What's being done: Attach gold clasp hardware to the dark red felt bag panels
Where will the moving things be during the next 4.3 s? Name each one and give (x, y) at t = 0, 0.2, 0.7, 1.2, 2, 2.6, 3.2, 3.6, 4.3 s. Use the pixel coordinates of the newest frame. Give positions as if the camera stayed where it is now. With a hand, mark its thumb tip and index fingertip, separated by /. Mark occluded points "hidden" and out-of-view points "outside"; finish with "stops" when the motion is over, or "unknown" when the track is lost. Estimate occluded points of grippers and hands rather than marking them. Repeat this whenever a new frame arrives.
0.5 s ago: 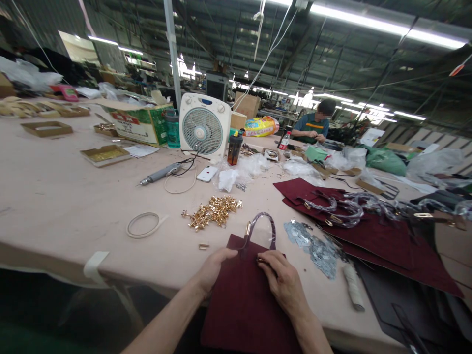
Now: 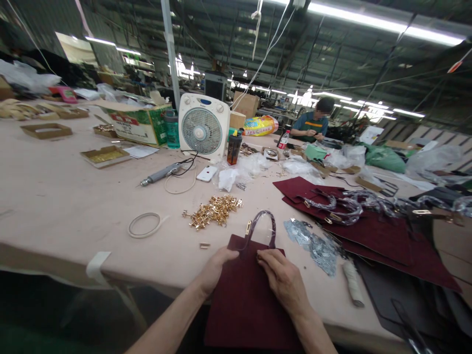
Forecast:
dark red felt bag panel with handle: (249, 299) (250, 298) (250, 298) (250, 296) (252, 296) (256, 286) (261, 290) (261, 290) (245, 295)
small gold pronged strap loop: (204, 246) (204, 246) (204, 246) (204, 246) (204, 246) (204, 246) (204, 246) (201, 244) (252, 245)
left hand: (241, 255)/(249, 251) (241, 254)/(247, 249) (242, 254)/(250, 250) (241, 251)/(247, 247) (240, 246)/(251, 249) (236, 262)/(233, 253) (232, 257)/(233, 250) unknown
right hand: (264, 262)/(255, 254) (264, 263)/(255, 252) (261, 263)/(254, 249) (266, 267)/(255, 248) (267, 282)/(255, 256) (256, 283)/(256, 263) (205, 243)/(201, 243) (205, 245)/(201, 248) (251, 248)/(255, 243)

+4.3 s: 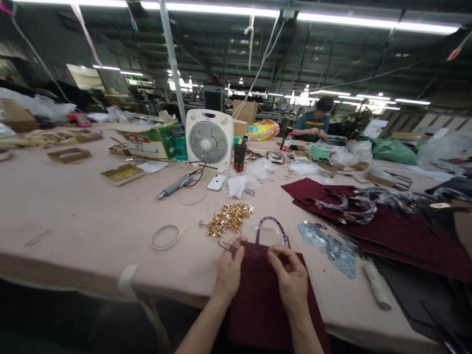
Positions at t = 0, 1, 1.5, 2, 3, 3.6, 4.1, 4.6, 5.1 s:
small gold pronged strap loop: (270, 251) (257, 271) (253, 268) (254, 258) stops
left hand: (243, 246)/(243, 237) (237, 246)/(244, 245) (237, 247)/(244, 246) (238, 249)/(245, 247) (238, 251)/(244, 246) (239, 245)/(245, 251) stops
right hand: (271, 253)/(274, 249) (260, 267)/(254, 259) (258, 268)/(251, 256) (254, 261)/(255, 253) (253, 266)/(251, 256) (259, 267)/(257, 258) (257, 268)/(256, 259) (253, 264)/(253, 258) (251, 262)/(251, 258)

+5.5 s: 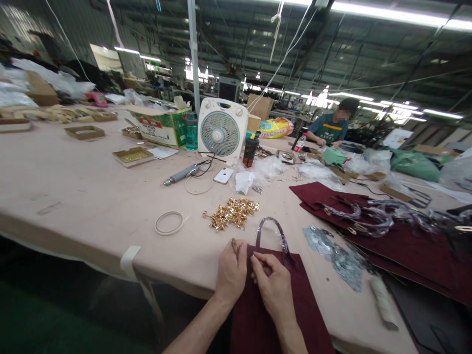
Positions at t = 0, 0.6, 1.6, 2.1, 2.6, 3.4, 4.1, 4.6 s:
dark red felt bag panel with handle: (274, 301) (277, 298) (268, 286) (273, 285) stops
left hand: (244, 244)/(250, 252) (244, 243)/(248, 253) (242, 259)/(245, 257) (238, 261)/(245, 254) (238, 260)/(246, 255) (240, 259)/(247, 255) (240, 258)/(247, 256) (249, 258)/(249, 254)
right hand: (253, 257)/(251, 256) (253, 260)/(247, 254) (253, 251)/(250, 242) (239, 229)/(239, 217) (238, 224)/(234, 214) (237, 218)/(232, 215) (238, 219)/(233, 219) (245, 213)/(245, 211)

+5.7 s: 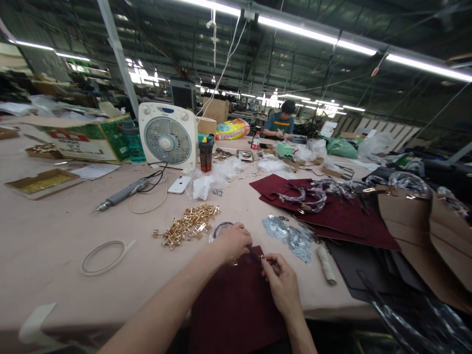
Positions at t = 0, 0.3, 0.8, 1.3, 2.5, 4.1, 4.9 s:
dark red felt bag panel with handle: (235, 297) (236, 298) (241, 299) (241, 300) (236, 302) (214, 344) outside
right hand: (263, 259)/(263, 261) (261, 261)/(260, 262) (265, 256)/(264, 255) (262, 255)/(262, 255) (259, 255)/(256, 253) (281, 305)/(248, 300) (282, 298)/(269, 270)

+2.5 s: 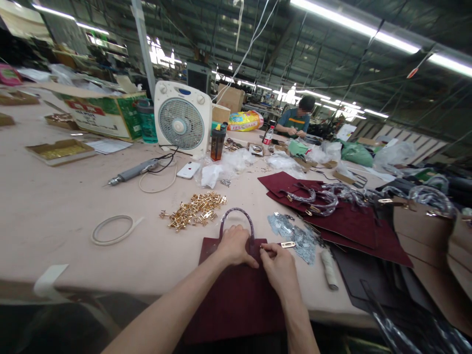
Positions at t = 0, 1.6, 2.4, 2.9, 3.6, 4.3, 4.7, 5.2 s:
dark red felt bag panel with handle: (236, 291) (210, 323) (226, 339) (232, 306) (236, 303) (233, 302) (244, 296) (241, 278)
right hand: (263, 249)/(260, 247) (287, 303)/(251, 292) (286, 295)/(273, 265) (277, 269)/(279, 254) (270, 262)/(273, 254) (268, 262)/(269, 250) (269, 265)/(267, 251) (312, 251)/(308, 243)

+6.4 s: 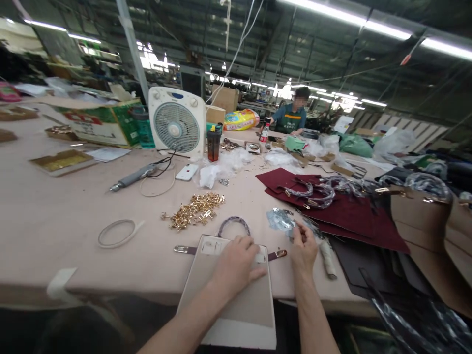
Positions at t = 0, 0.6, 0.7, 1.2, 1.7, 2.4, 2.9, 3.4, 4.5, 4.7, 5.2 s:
dark red felt bag panel with handle: (230, 290) (228, 293) (228, 292) (228, 292) (227, 292) (227, 291) (227, 292) (226, 291) (230, 280) (230, 280) (232, 302)
small silver backing plate: (275, 235) (268, 245) (268, 245) (261, 251) (261, 258) stops
left hand: (264, 273)/(261, 253) (263, 270)/(259, 255) (263, 270)/(259, 255) (265, 270)/(260, 256) (266, 267)/(260, 259) (267, 274)/(260, 256) (271, 272)/(259, 254) (267, 270)/(259, 254) (263, 267)/(261, 252) (263, 267)/(261, 253) (241, 272)/(239, 255)

